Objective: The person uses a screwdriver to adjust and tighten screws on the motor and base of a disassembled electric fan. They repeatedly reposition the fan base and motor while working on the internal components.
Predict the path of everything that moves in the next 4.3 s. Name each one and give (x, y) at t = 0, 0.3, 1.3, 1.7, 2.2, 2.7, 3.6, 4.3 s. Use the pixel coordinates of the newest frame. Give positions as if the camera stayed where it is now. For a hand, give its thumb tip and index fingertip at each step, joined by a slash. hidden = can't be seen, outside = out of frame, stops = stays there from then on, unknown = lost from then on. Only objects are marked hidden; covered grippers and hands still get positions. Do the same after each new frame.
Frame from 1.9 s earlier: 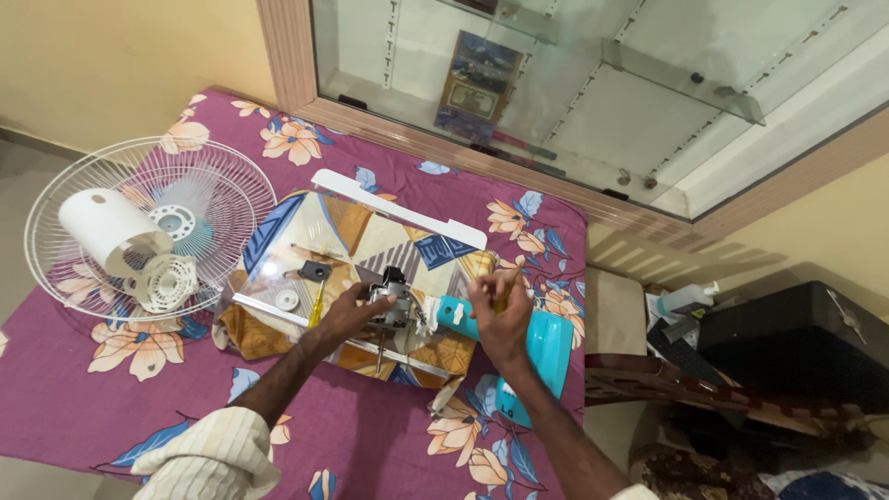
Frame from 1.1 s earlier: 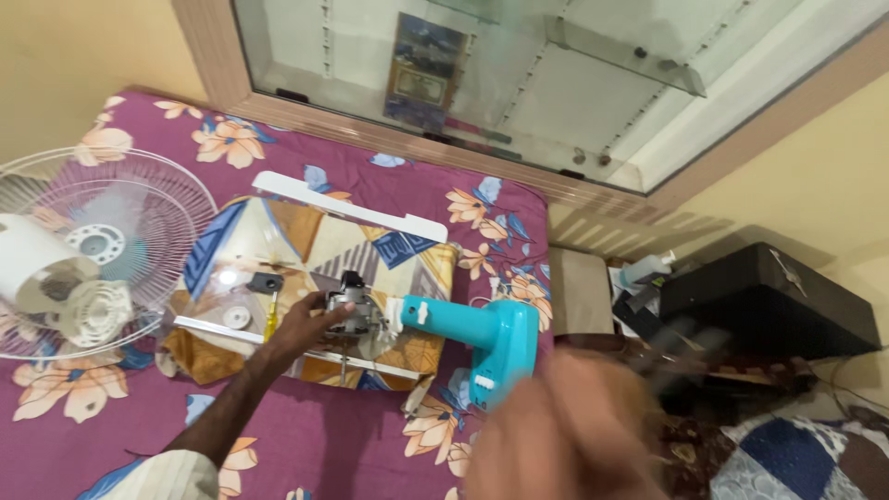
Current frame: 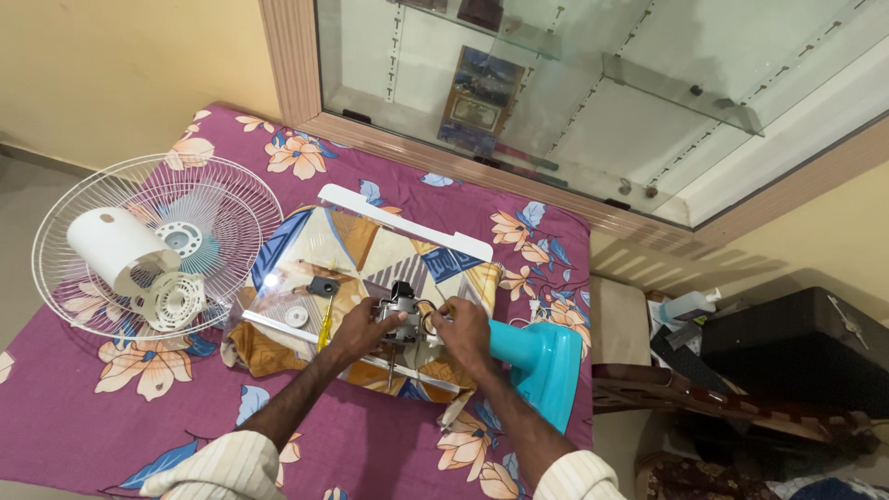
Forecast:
turquoise fan base with stand: (535, 360) (535, 360) (532, 358) (533, 362) (533, 362) (533, 362) (567, 343) (541, 259)
small thin screwdriver: (438, 310) (433, 306) (454, 343) (463, 359) (469, 357) (499, 363) hidden hidden
left hand: (402, 315)/(382, 303) (402, 315)/(380, 302) (426, 327)/(385, 307) (424, 332)/(387, 301) (426, 333)/(400, 305) (416, 348)/(388, 295) (418, 337)/(390, 292) (410, 332)/(393, 312)
right hand: (433, 314)/(441, 312) (428, 308)/(434, 304) (447, 315)/(456, 304) (444, 360)/(449, 348) (450, 356)/(447, 347) (477, 356)/(481, 358) (524, 350)/(512, 297) (507, 287)/(476, 236)

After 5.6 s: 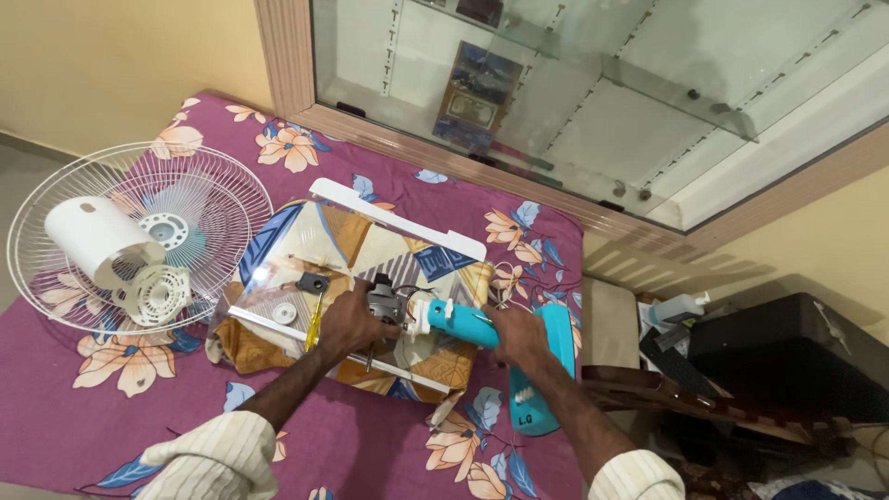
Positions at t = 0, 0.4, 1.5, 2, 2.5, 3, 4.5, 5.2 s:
turquoise fan base with stand: (536, 356) (533, 356) (532, 337) (528, 336) stops
small thin screwdriver: hidden hidden hidden (492, 340) (477, 346) (449, 355) (333, 341) (409, 355)
left hand: (400, 334)/(368, 286) (404, 333)/(372, 287) (401, 353)/(364, 293) (393, 369)/(372, 334) (390, 395)/(378, 363) (379, 399)/(374, 380) (296, 367)/(304, 356) (324, 355)/(321, 339)
right hand: (496, 359)/(486, 314) (495, 359)/(485, 306) (498, 346)/(491, 301) (505, 365)/(497, 326) (493, 367)/(491, 350) (457, 371)/(450, 351) (349, 352)/(347, 346) (408, 361)/(407, 354)

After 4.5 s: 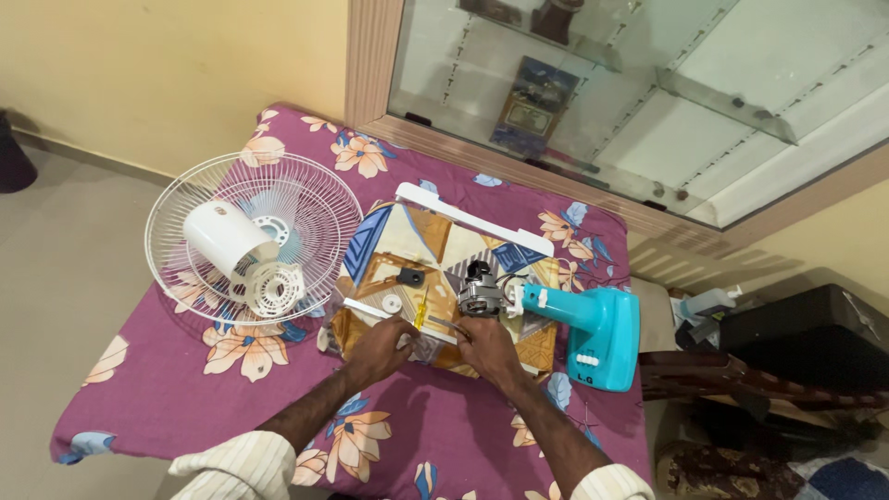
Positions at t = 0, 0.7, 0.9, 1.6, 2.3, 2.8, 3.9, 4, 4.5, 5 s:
turquoise fan base with stand: (590, 325) (590, 325) (590, 325) (590, 325) (590, 325) (590, 325) (604, 327) (604, 324) (600, 329) (623, 297)
metal fan motor: (479, 294) (479, 294) (479, 294) (479, 294) (479, 294) (479, 294) (479, 299) (480, 297) (484, 297) (512, 252)
small thin screwdriver: (444, 324) (510, 337) (516, 339) (536, 344) (539, 326) (541, 320) hidden hidden hidden hidden
yellow-handled screwdriver: (421, 311) (426, 313) (426, 313) (435, 315) (457, 304) (463, 304) (499, 282) stops
left hand: (410, 347)/(414, 339) (429, 338)/(423, 325) (429, 338)/(422, 320) (435, 334)/(418, 311) (444, 330)/(445, 321) (434, 329)/(432, 320) (492, 289)/(463, 304) (493, 289)/(468, 299) (501, 294)/(480, 296) (525, 258)/(497, 260)
right hand: (460, 333)/(456, 328) (510, 342)/(507, 336) (517, 344)/(517, 339) (536, 350)/(534, 343) (542, 337)/(539, 327) (543, 323)/(540, 314) (535, 311)/(550, 295) (531, 313)/(551, 283) (526, 327)/(533, 296) (554, 284)/(575, 256)

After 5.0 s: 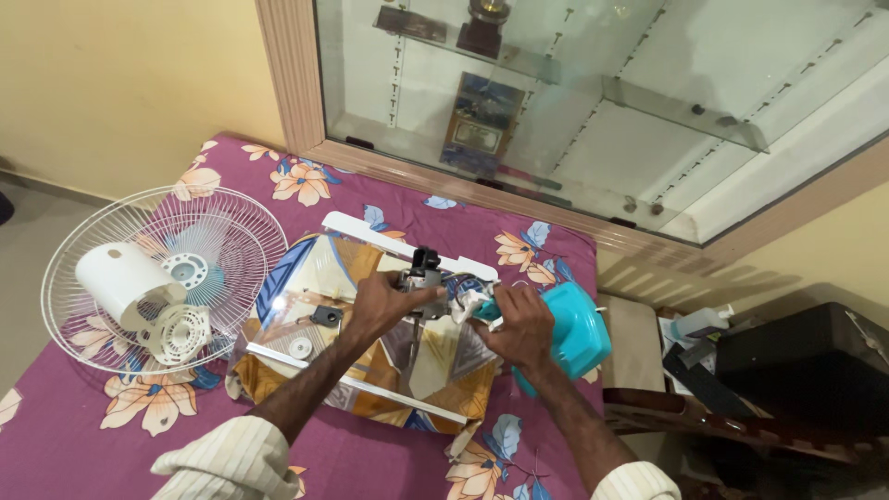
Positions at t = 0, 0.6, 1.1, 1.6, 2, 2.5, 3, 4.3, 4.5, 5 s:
turquoise fan base with stand: (558, 333) (556, 374) (551, 359) (545, 362) (542, 373) (536, 392) (539, 400) stops
metal fan motor: (424, 290) (407, 346) (404, 337) (397, 338) (397, 336) (399, 338) (403, 339) (399, 346) stops
small thin screwdriver: hidden hidden hidden hidden hidden hidden (464, 292) (453, 316) stops
left hand: (436, 298)/(414, 298) (418, 344)/(400, 349) (415, 337)/(399, 343) (405, 343)/(388, 342) (408, 344)/(395, 329) (411, 338)/(400, 320) (418, 328)/(394, 321) (409, 318)/(406, 316) (410, 319)/(406, 316) (413, 328)/(400, 319)
right hand: (473, 325)/(494, 292) (474, 367)/(475, 331) (468, 360)/(469, 326) (461, 364)/(460, 334) (454, 365)/(464, 334) (455, 371)/(463, 340) (452, 296)/(460, 303) (438, 329)/(436, 319) stops

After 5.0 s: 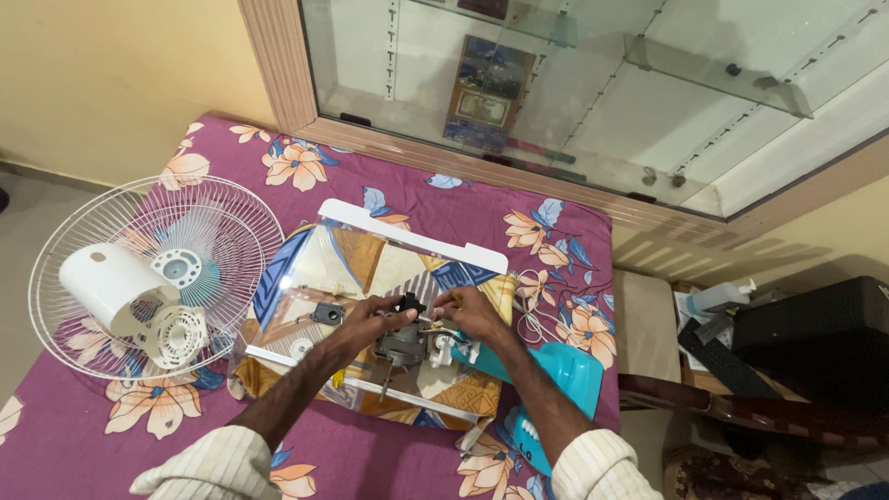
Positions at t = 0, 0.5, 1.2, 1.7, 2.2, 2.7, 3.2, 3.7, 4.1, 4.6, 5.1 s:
metal fan motor: (403, 339) (398, 338) (398, 337) (399, 337) (399, 339) (398, 339) (398, 340) (399, 339) (399, 338) (401, 338) (404, 320)
right hand: (438, 314)/(435, 308) (442, 314)/(439, 308) (439, 311)/(435, 305) (442, 310)/(437, 305) (441, 316)/(436, 306) (442, 316)/(434, 302) (444, 318)/(436, 306) (442, 315)/(435, 303) (439, 315)/(435, 305) (442, 313)/(436, 303) (455, 309)/(479, 314)

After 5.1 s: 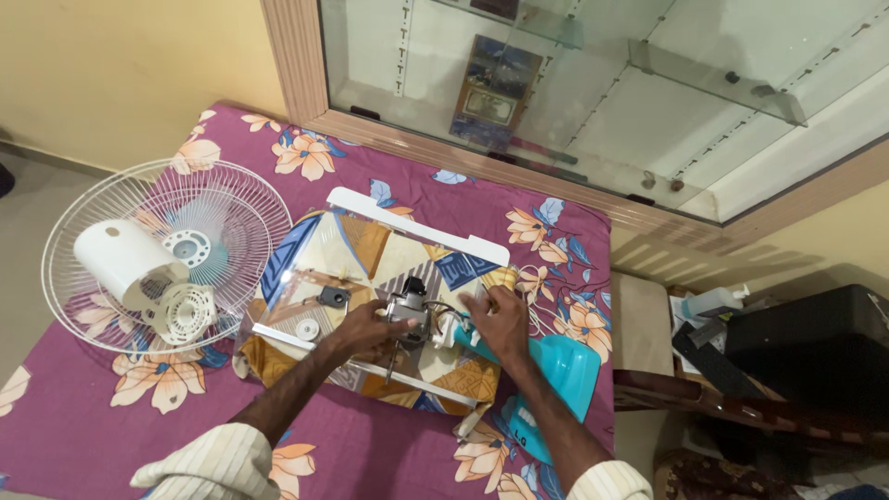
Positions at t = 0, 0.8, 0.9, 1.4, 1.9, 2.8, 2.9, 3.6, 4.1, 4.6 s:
turquoise fan base with stand: (543, 379) (546, 397) (547, 401) (567, 401) (564, 377) (567, 381) (566, 380) (572, 385) (582, 374) (544, 395)
left hand: (413, 326)/(387, 307) (400, 338)/(390, 330) (398, 335)/(390, 330) (391, 320)/(384, 322) (394, 327)/(381, 315) (437, 370)/(428, 355) (440, 382)/(439, 358) (456, 371)/(455, 373) (459, 388)/(463, 368) (475, 378)/(485, 345)
right hand: (459, 304)/(482, 310) (468, 373)/(476, 328) (469, 374)/(477, 332) (487, 375)/(495, 332) (492, 380)/(492, 330) (494, 375)/(498, 328) (497, 376)/(501, 331) (498, 364)/(505, 322) (501, 369)/(502, 329) (501, 374)/(486, 315)

